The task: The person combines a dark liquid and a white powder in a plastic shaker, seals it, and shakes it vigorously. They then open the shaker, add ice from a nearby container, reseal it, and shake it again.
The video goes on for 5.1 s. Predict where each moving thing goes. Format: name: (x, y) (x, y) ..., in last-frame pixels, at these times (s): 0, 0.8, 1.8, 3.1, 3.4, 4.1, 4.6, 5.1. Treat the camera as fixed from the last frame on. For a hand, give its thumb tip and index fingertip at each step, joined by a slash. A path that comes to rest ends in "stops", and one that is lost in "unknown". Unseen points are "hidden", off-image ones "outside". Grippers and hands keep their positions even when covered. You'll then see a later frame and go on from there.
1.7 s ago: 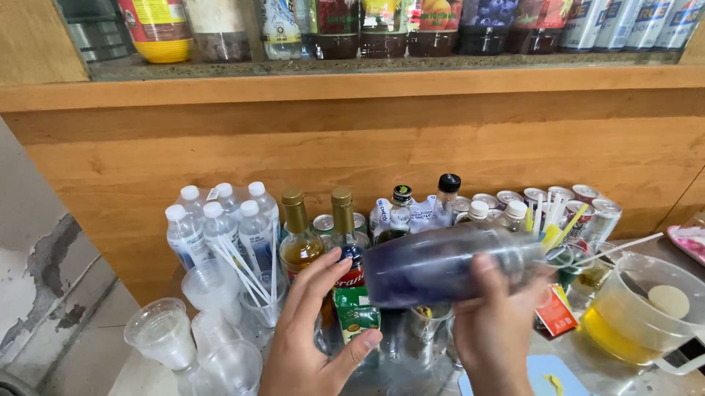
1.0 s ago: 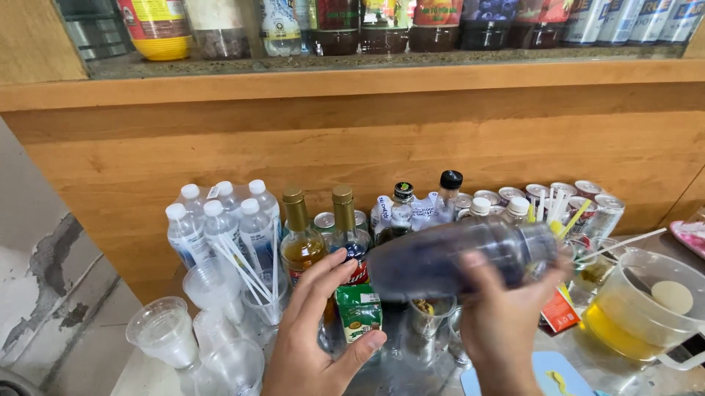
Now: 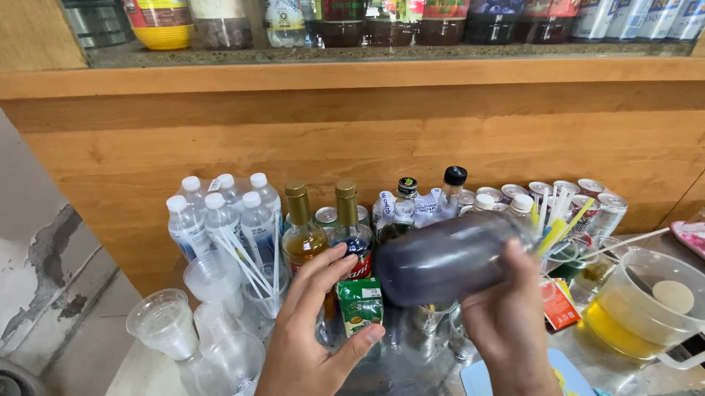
clear plastic shaker body: (435, 264) (427, 265) (422, 271) (439, 271) (430, 266) (424, 264) (412, 336) outside
clear domed shaker strainer lid: (501, 240) (508, 245) (501, 238) (498, 235) (492, 236) (495, 239) (494, 290) outside
small clear shaker cap: (541, 236) (545, 236) (530, 230) hidden (516, 227) (524, 232) (530, 277) outside
left hand: (377, 318)/(358, 256) (378, 323)/(360, 256) (379, 323)/(361, 257) (379, 323)/(362, 259) (383, 324)/(365, 261) (388, 327)/(371, 261) (386, 395)/(357, 307) outside
right hand: (505, 244)/(516, 224) (480, 258)/(544, 231) (485, 249)/(505, 225) (507, 240)/(501, 227) (493, 244)/(514, 230) (482, 245)/(517, 229) (494, 311)/(515, 278) outside

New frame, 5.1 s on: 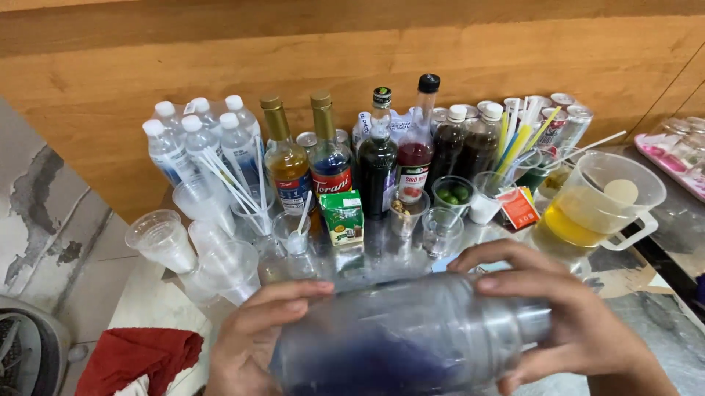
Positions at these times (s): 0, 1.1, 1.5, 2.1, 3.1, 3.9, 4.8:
clear plastic shaker body: (363, 341) (376, 344) (384, 305) (376, 328) (401, 355) (446, 371) outside
clear domed shaker strainer lid: (479, 327) (444, 365) (453, 323) (439, 339) (450, 301) (499, 316) (529, 388)
small clear shaker cap: (531, 321) hidden hidden hidden (474, 278) (524, 298) (545, 373)
left hand: (305, 394)/(305, 297) (325, 347)/(324, 292) (318, 331)/(308, 295) (341, 342)/(330, 301) (372, 368)/(370, 350) outside/(332, 340) outside/(494, 342)
right hand: (504, 382)/(474, 281) outside/(396, 307) (429, 357)/(407, 269) (422, 373)/(391, 294) (462, 289)/(463, 257) (511, 321)/(524, 304) outside/(578, 338)

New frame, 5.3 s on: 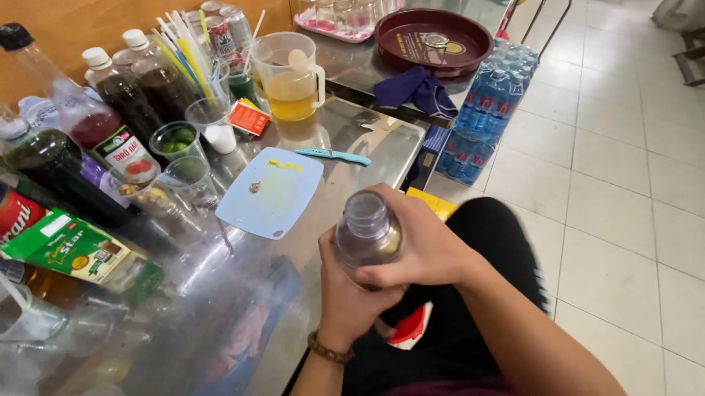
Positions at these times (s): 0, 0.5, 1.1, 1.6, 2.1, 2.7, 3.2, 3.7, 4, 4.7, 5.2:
clear plastic shaker body: (369, 255) (334, 261) (286, 250) (261, 278) (356, 235) (369, 227) (280, 274) (326, 307) (385, 292) (425, 234) (420, 233)
clear domed shaker strainer lid: (368, 233) (333, 234) (277, 224) (248, 258) (357, 219) (376, 168) (324, 192) (308, 214) (310, 201) hidden hidden
small clear shaker cap: (366, 211) (334, 208) (287, 155) (310, 224) (310, 224) (310, 224) (310, 224) hidden hidden hidden hidden
yellow ice box lid: (432, 202) (432, 202) (432, 202) (432, 202) (432, 202) (432, 202) (432, 202) (432, 202) (432, 202) (432, 202) (442, 167)
left hand: (402, 282)/(346, 227) (367, 274)/(328, 227) (316, 255)/(270, 218) (308, 281)/(230, 249) (382, 263)/(332, 197) (402, 238)/(346, 189) (324, 280)/(241, 245) (371, 322)/(292, 271) (416, 312)/(360, 255) (441, 251)/(409, 212) (437, 250)/(404, 211)
right hand: (352, 273)/(351, 212) (313, 231)/(327, 210) (290, 169)/(273, 144) (323, 237)/(313, 187) (351, 258)/(335, 192) (374, 197)/(371, 141) (328, 218)/(301, 175) (325, 243)/(278, 208) (361, 194)/(349, 137) (449, 266)/(451, 269) (430, 250)/(435, 259)

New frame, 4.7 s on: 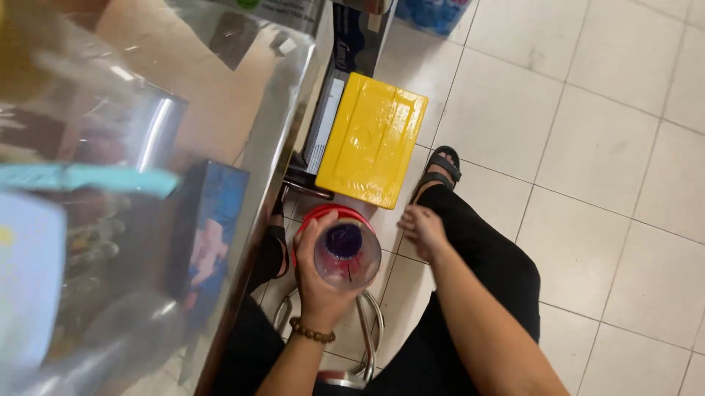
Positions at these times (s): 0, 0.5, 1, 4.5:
clear plastic shaker body: (347, 253) (348, 219) (339, 239) (360, 230)
yellow ice box lid: (372, 141) (372, 140) (411, 110) (328, 86)
left hand: (378, 267)/(313, 222) (379, 236)/(316, 189) (373, 254)/(309, 216) (389, 240)/(346, 201)
right hand: (406, 210)/(410, 211) (381, 185)/(390, 191) (460, 183)/(446, 182) (379, 136)/(384, 137)

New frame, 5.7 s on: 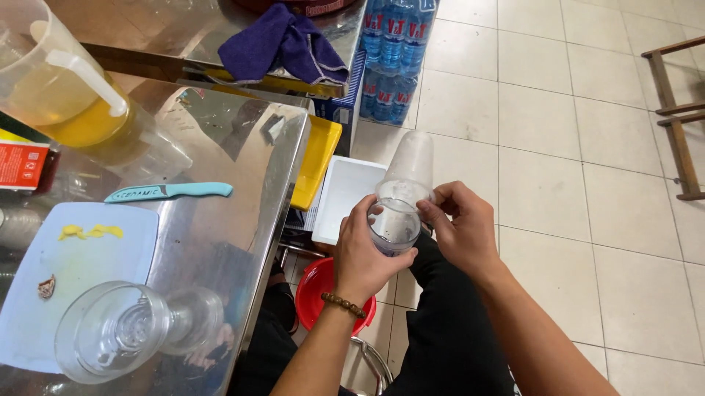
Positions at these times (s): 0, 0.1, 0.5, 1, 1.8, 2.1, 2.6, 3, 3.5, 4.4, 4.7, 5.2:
clear plastic shaker body: (393, 227) (392, 227) (393, 229) (387, 231) (332, 235) (329, 242) (320, 265) (322, 261) (331, 239) (335, 229) (335, 226) (329, 249)
yellow ice box lid: (314, 163) (314, 163) (314, 163) (314, 163) (314, 163) (314, 163) (320, 150) (380, 170) (369, 201) (352, 197) (353, 196) (338, 211)
clear plastic ice scoop cup: (409, 171) (414, 170) (414, 173) (421, 181) (342, 210) (342, 210) hidden hidden hidden hidden hidden hidden
left hand: (412, 257)/(373, 196) (413, 257)/(374, 196) (413, 257)/(376, 196) (407, 260)/(370, 204) (358, 244)/(317, 216) (355, 250)/(311, 222) (349, 273)/(302, 243) (351, 271)/(304, 239) (360, 247)/(314, 220) (366, 236)/(318, 212) (364, 234)/(319, 208) (364, 255)/(305, 222)
right hand: (419, 201)/(431, 205) (423, 202)/(433, 206) (428, 205)/(439, 212) (434, 194)/(442, 199) (370, 218)/(372, 216) (366, 195)/(363, 195) (306, 179)/(309, 181) (379, 236)/(384, 226) (346, 233)/(342, 241) (359, 229)/(385, 215) (353, 233)/(356, 213) (354, 188)/(359, 177)

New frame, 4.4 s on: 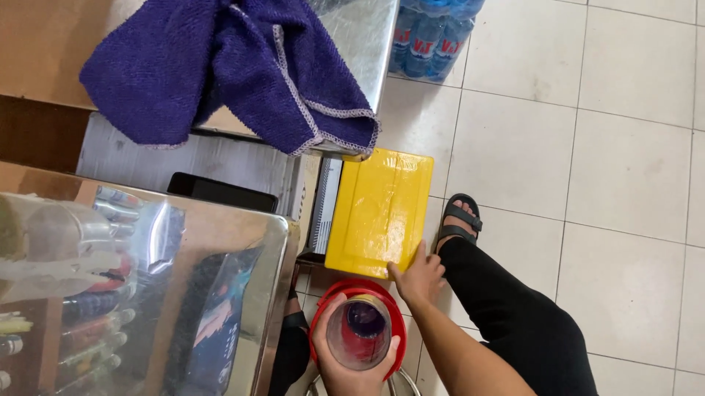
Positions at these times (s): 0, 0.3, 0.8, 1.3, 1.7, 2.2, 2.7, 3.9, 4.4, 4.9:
clear plastic shaker body: (359, 332) (359, 332) outside hidden hidden hidden hidden hidden hidden hidden
yellow ice box lid: (380, 213) (381, 213) (362, 284) stops
left hand: (406, 341)/(332, 302) (404, 342)/(333, 301) outside unknown
right hand: (389, 264)/(425, 241) (382, 271)/(386, 243) (389, 277)/(397, 254) unknown

